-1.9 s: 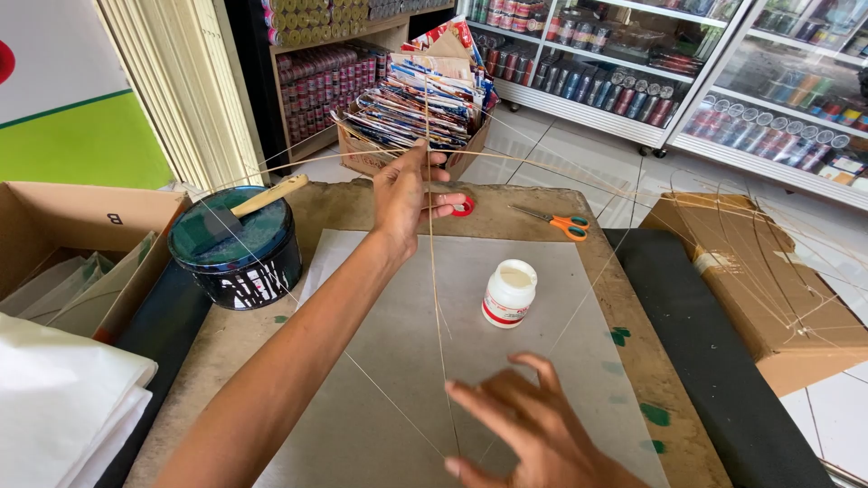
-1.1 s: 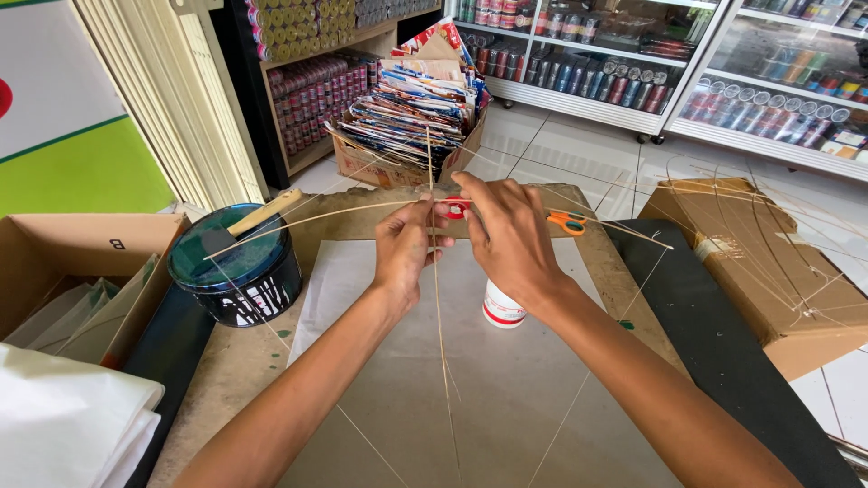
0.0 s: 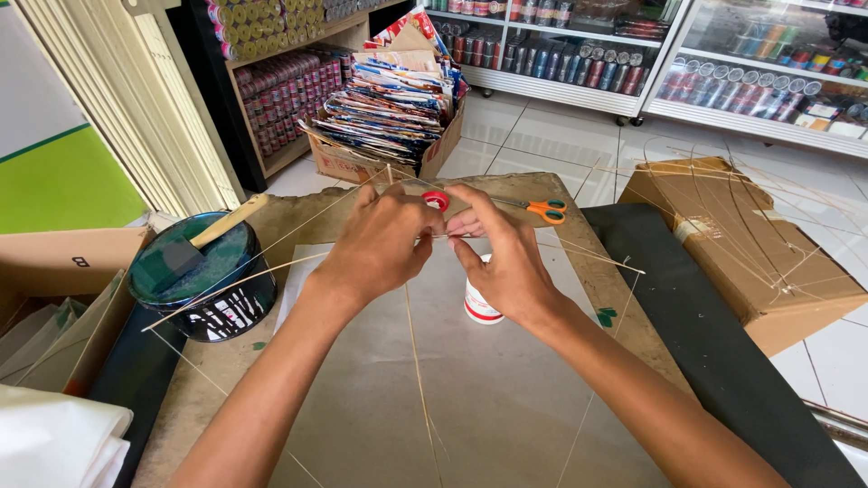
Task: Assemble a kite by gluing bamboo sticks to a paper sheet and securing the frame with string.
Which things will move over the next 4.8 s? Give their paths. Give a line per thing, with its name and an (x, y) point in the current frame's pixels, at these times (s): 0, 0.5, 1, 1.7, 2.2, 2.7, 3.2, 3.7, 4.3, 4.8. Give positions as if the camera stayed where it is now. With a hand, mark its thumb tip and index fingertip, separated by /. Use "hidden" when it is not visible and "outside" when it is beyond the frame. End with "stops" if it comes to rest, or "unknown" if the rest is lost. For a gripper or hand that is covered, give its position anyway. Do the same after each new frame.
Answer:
bamboo kite frame with string: (401, 240) (378, 249) (344, 265) (325, 286) (319, 289) (330, 285) (335, 283) (332, 284) (324, 284) (324, 285)
right hand: (456, 244)/(445, 191) (466, 245)/(452, 187) (464, 244)/(447, 190) (466, 250)/(452, 189) (486, 268)/(474, 240) (470, 318)/(485, 292) (460, 306)/(477, 283) (457, 315)/(476, 284) (500, 277)/(519, 240) (504, 278)/(520, 240)

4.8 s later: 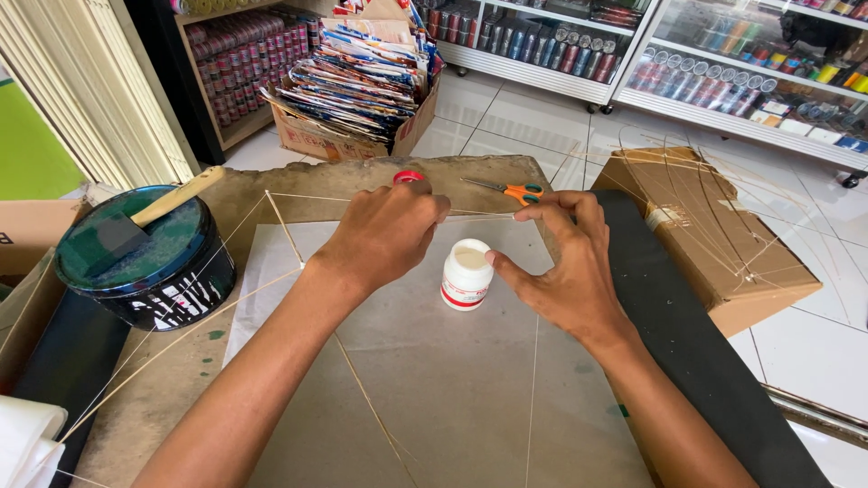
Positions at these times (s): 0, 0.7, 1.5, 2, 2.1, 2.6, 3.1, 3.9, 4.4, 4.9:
bamboo kite frame with string: (302, 266) (306, 268) (293, 276) (293, 277) (292, 277) (291, 277) (289, 279) stops
left hand: (419, 224)/(429, 224) (421, 227)/(434, 224) (444, 225)/(450, 229) (441, 226)/(443, 233) stops
right hand: (496, 260)/(514, 220) (497, 255)/(521, 219) (497, 257)/(516, 223) (507, 251)/(526, 218) (501, 254)/(520, 220) (502, 259)/(519, 217) (512, 247)/(537, 212) (505, 253)/(531, 228) (478, 281)/(498, 236) (495, 260)/(527, 233)

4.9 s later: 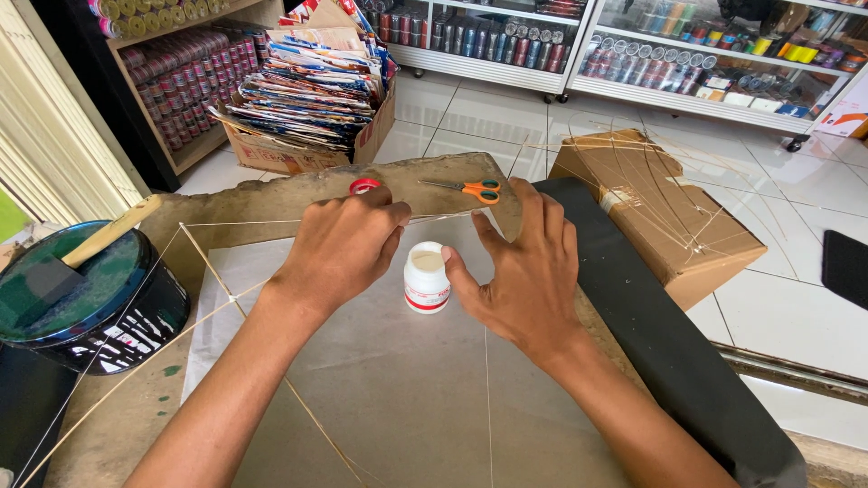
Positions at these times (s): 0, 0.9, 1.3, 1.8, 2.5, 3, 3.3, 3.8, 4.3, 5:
bamboo kite frame with string: (232, 298) (236, 301) (231, 301) (261, 297) (289, 287) (327, 261) (334, 250) (351, 237) (416, 226) (468, 231)
left hand: (387, 230)/(396, 231) (387, 232)/(396, 232) (385, 231)/(390, 236) (398, 246)/(415, 247) (426, 250)/(443, 255) (389, 240)/(395, 235) (308, 265)/(322, 244) (316, 256)/(329, 248) (384, 234)/(397, 228) (335, 234)/(345, 228)
right hand: (444, 255)/(476, 225) (463, 247)/(486, 213) (485, 235)/(488, 210) (465, 249)/(458, 197) (472, 254)/(458, 193) (502, 251)/(491, 193) (509, 249)/(499, 199) (520, 245)/(503, 199) (403, 250)/(373, 182) (466, 239)/(442, 184)

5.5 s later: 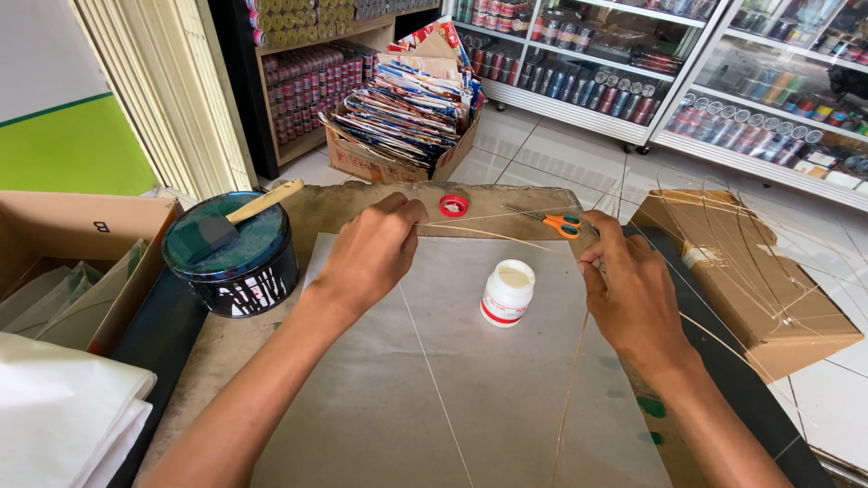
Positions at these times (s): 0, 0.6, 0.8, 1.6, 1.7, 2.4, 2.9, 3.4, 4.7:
bamboo kite frame with string: (597, 268) (630, 282) (638, 286) (637, 291) (636, 288) (624, 280) (617, 282) stops
left hand: (402, 233)/(418, 228) (428, 237)/(438, 235) (438, 236)/(452, 228) (433, 236)/(452, 234) (428, 235)/(447, 233) (430, 236)/(451, 233) (430, 222)/(451, 216) (423, 226)/(447, 217) (422, 223)/(447, 213)
right hand: (588, 271)/(582, 222) (519, 251)/(497, 208) (529, 251)/(502, 208) (536, 255)/(507, 209) (535, 256)/(508, 209) (530, 252)/(511, 231) (529, 252)/(515, 227) (539, 253)/(519, 232) (472, 285)/(455, 237)

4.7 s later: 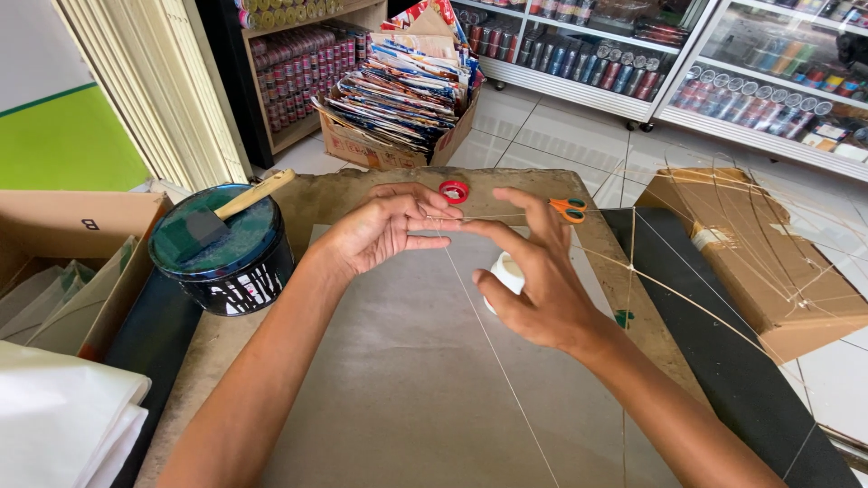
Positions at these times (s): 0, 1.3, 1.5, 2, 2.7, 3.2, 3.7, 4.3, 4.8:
right hand: (479, 281)/(460, 230) (449, 267)/(432, 224) (451, 268)/(433, 224) (450, 271)/(434, 223) (459, 262)/(453, 225) (449, 271)/(439, 225) (463, 269)/(451, 219) (454, 275)/(435, 216) (513, 288)/(533, 227)

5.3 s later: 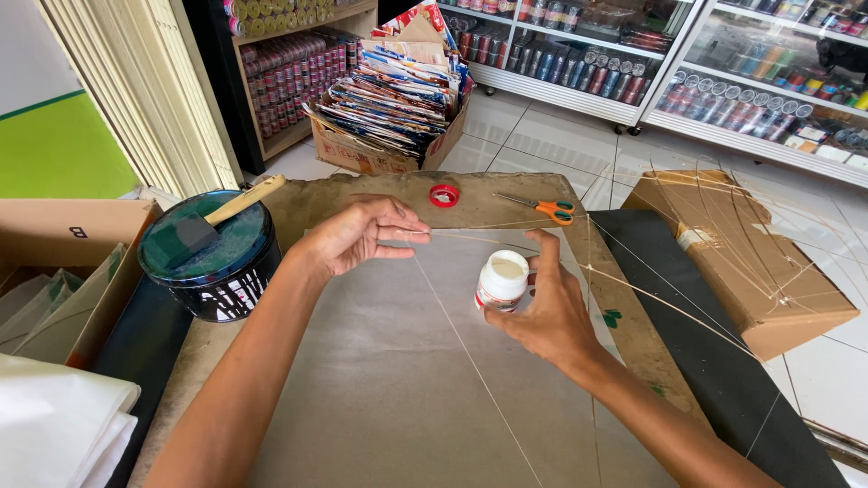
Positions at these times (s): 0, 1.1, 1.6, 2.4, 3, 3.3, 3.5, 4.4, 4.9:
bamboo kite frame with string: (590, 267) (562, 284) (561, 286) (566, 285) (569, 257) (514, 230) (485, 218) (437, 194) (426, 185)
white glue jar with red label: (502, 283) (482, 195) (483, 195) (483, 195) (483, 195) hidden hidden hidden hidden
left hand: (405, 216)/(421, 218) (423, 250)/(414, 257) (416, 255)/(409, 260) (412, 244)/(413, 254) (425, 231)/(441, 227) (495, 229)/(499, 199) (480, 209)/(474, 183) (431, 190)/(411, 200) (434, 185)/(433, 194)
right hand: (487, 318)/(528, 236) (469, 212)/(509, 158) (491, 217)/(524, 159) (517, 271)/(497, 237) (513, 240)/(484, 196) (453, 211)/(422, 167) (424, 202)/(388, 155) (373, 187)/(330, 127) (376, 156)/(341, 93)

